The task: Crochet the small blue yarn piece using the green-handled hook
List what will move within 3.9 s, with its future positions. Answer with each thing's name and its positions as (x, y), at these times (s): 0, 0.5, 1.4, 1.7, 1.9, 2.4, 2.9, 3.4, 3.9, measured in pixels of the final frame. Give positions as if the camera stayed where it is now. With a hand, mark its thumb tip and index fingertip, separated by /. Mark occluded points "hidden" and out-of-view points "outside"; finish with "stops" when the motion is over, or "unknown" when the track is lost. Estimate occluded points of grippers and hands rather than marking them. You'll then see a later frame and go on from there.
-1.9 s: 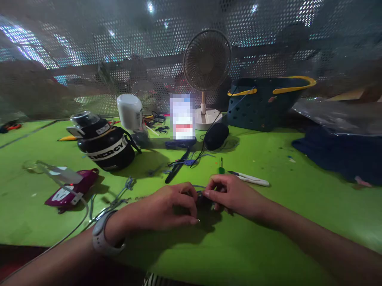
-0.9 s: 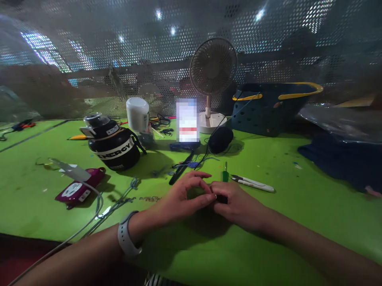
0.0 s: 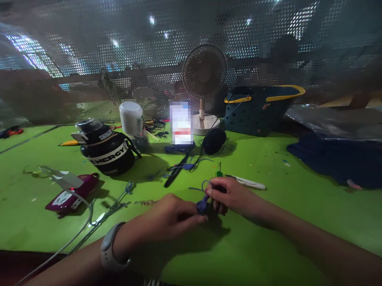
small blue crocheted yarn piece: (202, 205) (206, 202) (209, 199) (211, 200) (210, 201) (206, 200) (210, 184) (204, 181) hidden
left hand: (206, 220)/(194, 231) (196, 213)/(204, 208) (199, 225)/(205, 204) (202, 231)/(206, 209) (199, 235)/(206, 206) (191, 214)/(200, 212) (213, 188)/(211, 189) (205, 181)/(206, 183) (196, 188)/(205, 186)
right hand: (204, 192)/(211, 199) (207, 192)/(217, 202) (212, 194)/(223, 201) (211, 191)/(210, 198) (210, 193)/(217, 201) (207, 193)/(211, 200) (212, 195)/(217, 200) (208, 193)/(208, 194) (207, 185)/(207, 187)

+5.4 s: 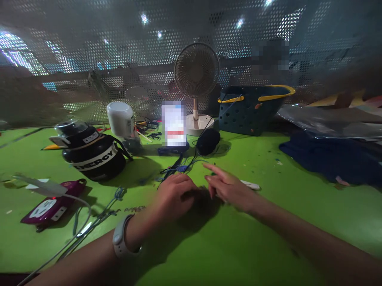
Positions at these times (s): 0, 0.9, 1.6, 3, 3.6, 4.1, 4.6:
small blue crocheted yarn piece: hidden hidden hidden (197, 200) (199, 199) (201, 196) (196, 184)
left hand: (193, 191)/(199, 194) (190, 192)/(195, 193) (194, 198)/(200, 198) (192, 216)/(194, 219) (200, 201)/(194, 206) (192, 186)/(194, 186) (188, 166)/(191, 158)
right hand: (205, 177)/(201, 163) (206, 194)/(203, 197) (206, 200)/(201, 201) (213, 179)/(208, 180) (204, 181)/(204, 185) (208, 172)/(203, 172) (192, 170)/(196, 176)

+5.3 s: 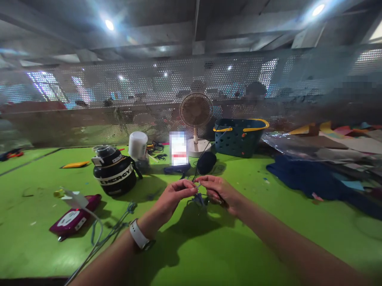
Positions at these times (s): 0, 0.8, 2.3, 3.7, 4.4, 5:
small blue crocheted yarn piece: (199, 199) (203, 207) (199, 200) (191, 198) (192, 197) (193, 192)
left hand: (198, 191)/(193, 191) (207, 202)/(204, 205) (197, 195)/(199, 187) (190, 181)/(191, 173) (186, 180)/(185, 181) (192, 187)/(190, 188)
right hand: (198, 183)/(195, 184) (196, 183)/(194, 170) (200, 192)/(194, 192) (194, 199)/(194, 196) (196, 198)/(197, 197) (197, 196)/(197, 195)

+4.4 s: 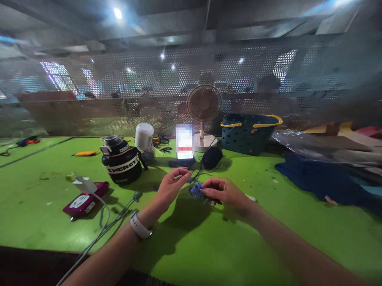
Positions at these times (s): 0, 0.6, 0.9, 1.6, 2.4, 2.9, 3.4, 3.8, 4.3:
small blue crocheted yarn piece: (196, 191) (197, 185) (197, 186) (193, 181) (187, 177) (189, 179) (194, 179) (200, 184) (199, 185)
white thread snips: (250, 198) (250, 198) (250, 198) (250, 198) (237, 189) (234, 183) (216, 187) (217, 189) (210, 183)
left hand: (191, 173)/(190, 174) (197, 181)/(195, 181) (200, 186)/(199, 174) (192, 178)/(193, 175) (185, 171)/(185, 167) (188, 172)/(186, 172) (193, 174)/(191, 174) (199, 182)/(195, 180) (199, 182)/(193, 182)
right hand: (200, 192)/(201, 191) (202, 190)/(202, 188) (211, 176)/(214, 183) (215, 173)/(211, 173) (241, 192)/(234, 191) (234, 189)/(232, 186) (209, 175)/(204, 191) (207, 177)/(205, 193) (207, 177)/(210, 192)

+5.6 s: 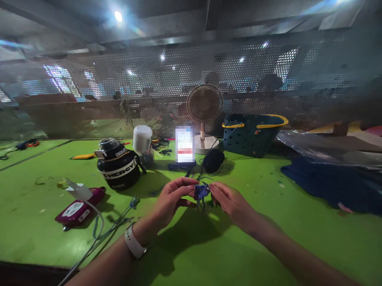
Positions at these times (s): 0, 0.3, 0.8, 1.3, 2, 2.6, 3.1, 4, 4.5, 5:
white thread snips: (208, 187) (208, 187) (208, 187) (209, 188) hidden hidden hidden (225, 194) (232, 195) (241, 197)
left hand: (196, 187)/(197, 183) (196, 187)/(197, 184) (195, 188)/(196, 183) (196, 187)/(197, 183) (199, 190)/(197, 184) (199, 190)/(196, 183) (198, 189)/(196, 183) (194, 187)/(196, 184) (205, 194)/(198, 191) (206, 194)/(200, 192)
right hand: (208, 186)/(212, 200) (209, 185)/(213, 201) (209, 186)/(213, 201) (209, 186)/(212, 200) (208, 186)/(211, 200) (208, 187)/(211, 200) (209, 187)/(211, 200) (221, 190)/(219, 186) (208, 190)/(205, 193) (199, 211)/(196, 212)

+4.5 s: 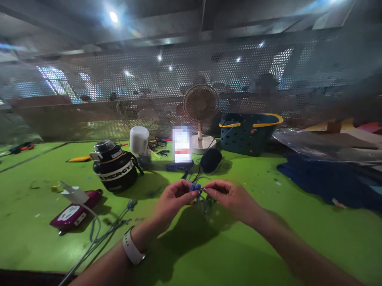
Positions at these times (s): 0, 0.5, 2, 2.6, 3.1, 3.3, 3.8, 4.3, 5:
small blue crocheted yarn piece: (196, 189) (200, 193) (182, 189) (185, 192) stops
green-handled crochet hook: (209, 203) (209, 203) (201, 181) (215, 186) (214, 191) (215, 186) (213, 192) stops
white thread snips: (229, 194) (237, 196) hidden hidden hidden hidden hidden hidden hidden
left hand: (201, 194)/(195, 191) (203, 194)/(197, 192) (184, 186)/(183, 184) (186, 191)/(184, 188) stops
right hand: (205, 190)/(202, 192) (196, 211)/(194, 211) (210, 180)/(204, 180) (215, 187)/(208, 187) (206, 190)/(204, 190) (209, 186)/(206, 187) (207, 192)/(203, 191) stops

